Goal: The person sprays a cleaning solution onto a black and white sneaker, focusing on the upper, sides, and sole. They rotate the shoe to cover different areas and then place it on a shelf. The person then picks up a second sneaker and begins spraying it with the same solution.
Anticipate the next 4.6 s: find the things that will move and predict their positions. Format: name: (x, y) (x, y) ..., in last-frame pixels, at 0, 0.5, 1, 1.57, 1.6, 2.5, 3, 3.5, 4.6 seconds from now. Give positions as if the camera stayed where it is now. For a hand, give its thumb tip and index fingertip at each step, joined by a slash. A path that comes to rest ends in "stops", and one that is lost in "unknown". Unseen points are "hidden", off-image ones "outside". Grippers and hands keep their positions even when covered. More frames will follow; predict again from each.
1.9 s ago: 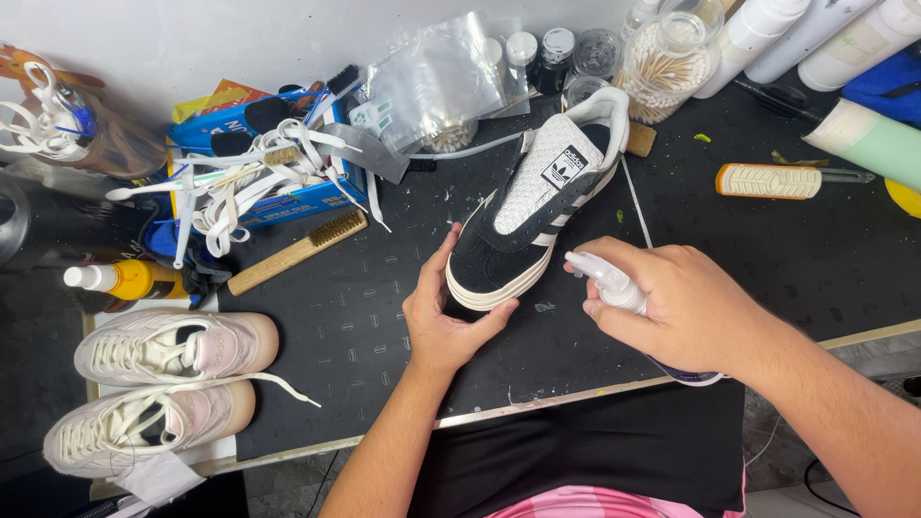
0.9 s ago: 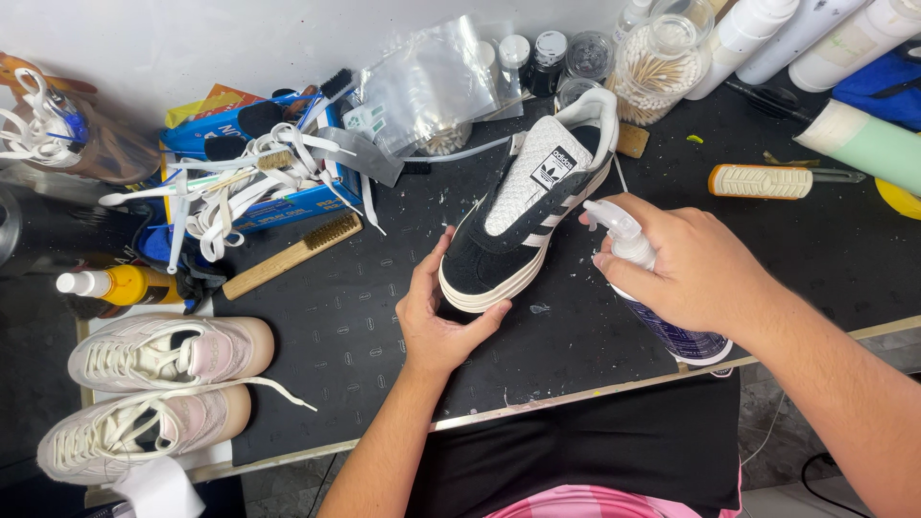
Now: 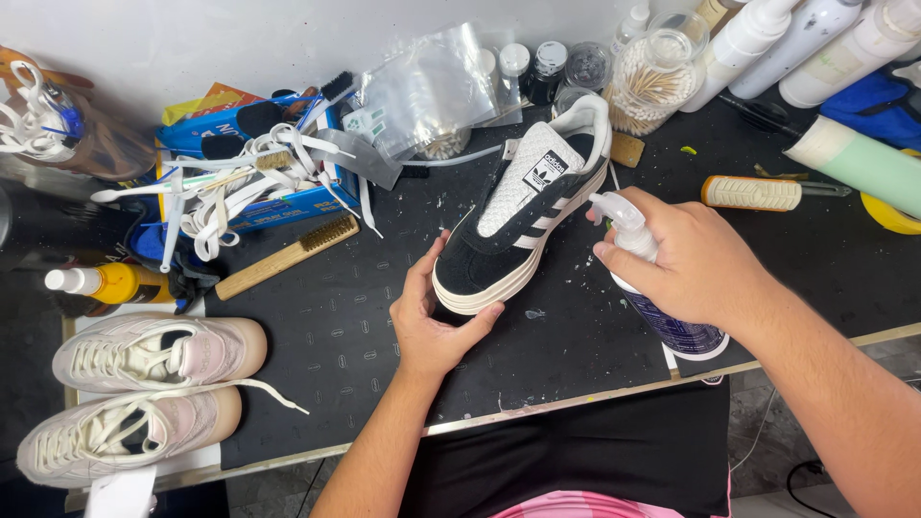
white spray bottle with purple label: (659, 283) (647, 284) (649, 291) (651, 284) (652, 284) (629, 288) (679, 273) (642, 275) (658, 288)
left hand: (500, 303)/(440, 235) (485, 296)/(441, 240) (471, 290)/(439, 241) (467, 286)/(437, 242) (467, 286)/(437, 242) (466, 286)/(438, 243) (433, 276)/(399, 229) (461, 278)/(404, 227) (441, 278)/(401, 235)
right hand: (599, 253)/(599, 218) (581, 258)/(578, 217) (570, 265)/(566, 222) (574, 257)/(581, 216) (575, 256)/(581, 216) (556, 270)/(551, 219) (643, 244)/(621, 199) (592, 250)/(576, 213) (600, 263)/(586, 223)

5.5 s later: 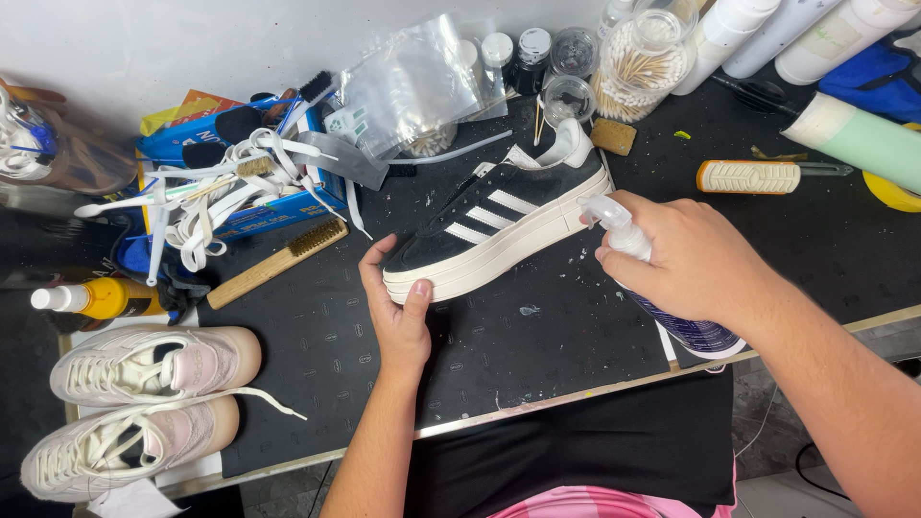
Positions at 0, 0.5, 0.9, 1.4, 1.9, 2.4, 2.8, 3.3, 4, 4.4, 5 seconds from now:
black and white sneaker: (501, 217) (500, 220) (500, 220) (502, 219) (501, 218) (501, 220) (501, 221) (528, 248) (527, 283) (507, 268) (556, 264)
white spray bottle with purple label: (665, 285) (676, 280) (652, 275) (683, 274) (663, 288) (689, 276) (694, 272) (767, 270) (808, 305) (783, 301) (738, 353)
left hand: (424, 280)/(392, 240) (426, 282)/(392, 241) (426, 282)/(392, 241) (426, 282)/(393, 240) (426, 281)/(392, 240) (437, 282)/(390, 239) (435, 282)/(390, 238) (573, 287)/(564, 209) (647, 273)/(620, 233) (644, 193)/(611, 200) (594, 179)/(577, 205)
right hand: (595, 258)/(593, 221) (615, 250)/(611, 214) (590, 246)/(587, 209) (616, 240)/(611, 202) (589, 259)/(586, 223) (620, 240)/(619, 202) (630, 234)/(620, 199) (740, 235)/(728, 212) (794, 282)/(799, 225) (756, 274)/(753, 225) (677, 315)/(650, 269)

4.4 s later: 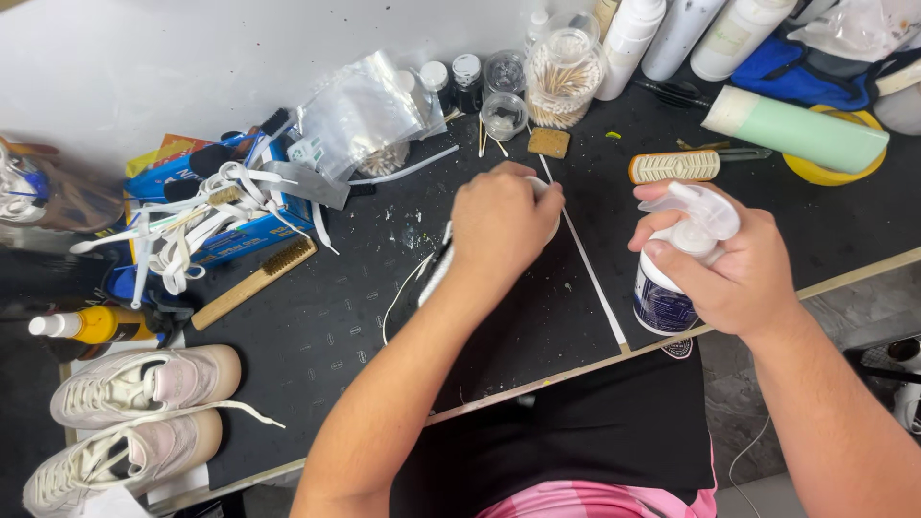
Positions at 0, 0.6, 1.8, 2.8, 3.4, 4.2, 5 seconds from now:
black and white sneaker: (446, 266) (470, 252) (489, 238) (525, 261) (483, 259) (488, 265) (478, 263)
white spray bottle with purple label: (676, 266) (628, 312) (670, 308) (694, 315) (579, 367) (559, 393) (578, 352)
left hand: (557, 186)/(534, 197) (486, 172)/(485, 199) (491, 169)/(489, 205) (451, 274)/(475, 262) (405, 268)/(425, 257) (411, 266)/(432, 254) (378, 268)/(405, 265)
right hand: (651, 245)/(641, 202) (570, 284)/(549, 247) (612, 279)/(586, 248) (657, 296)/(626, 245) (518, 361)/(489, 302) (511, 397)/(487, 325) (519, 346)/(490, 297)

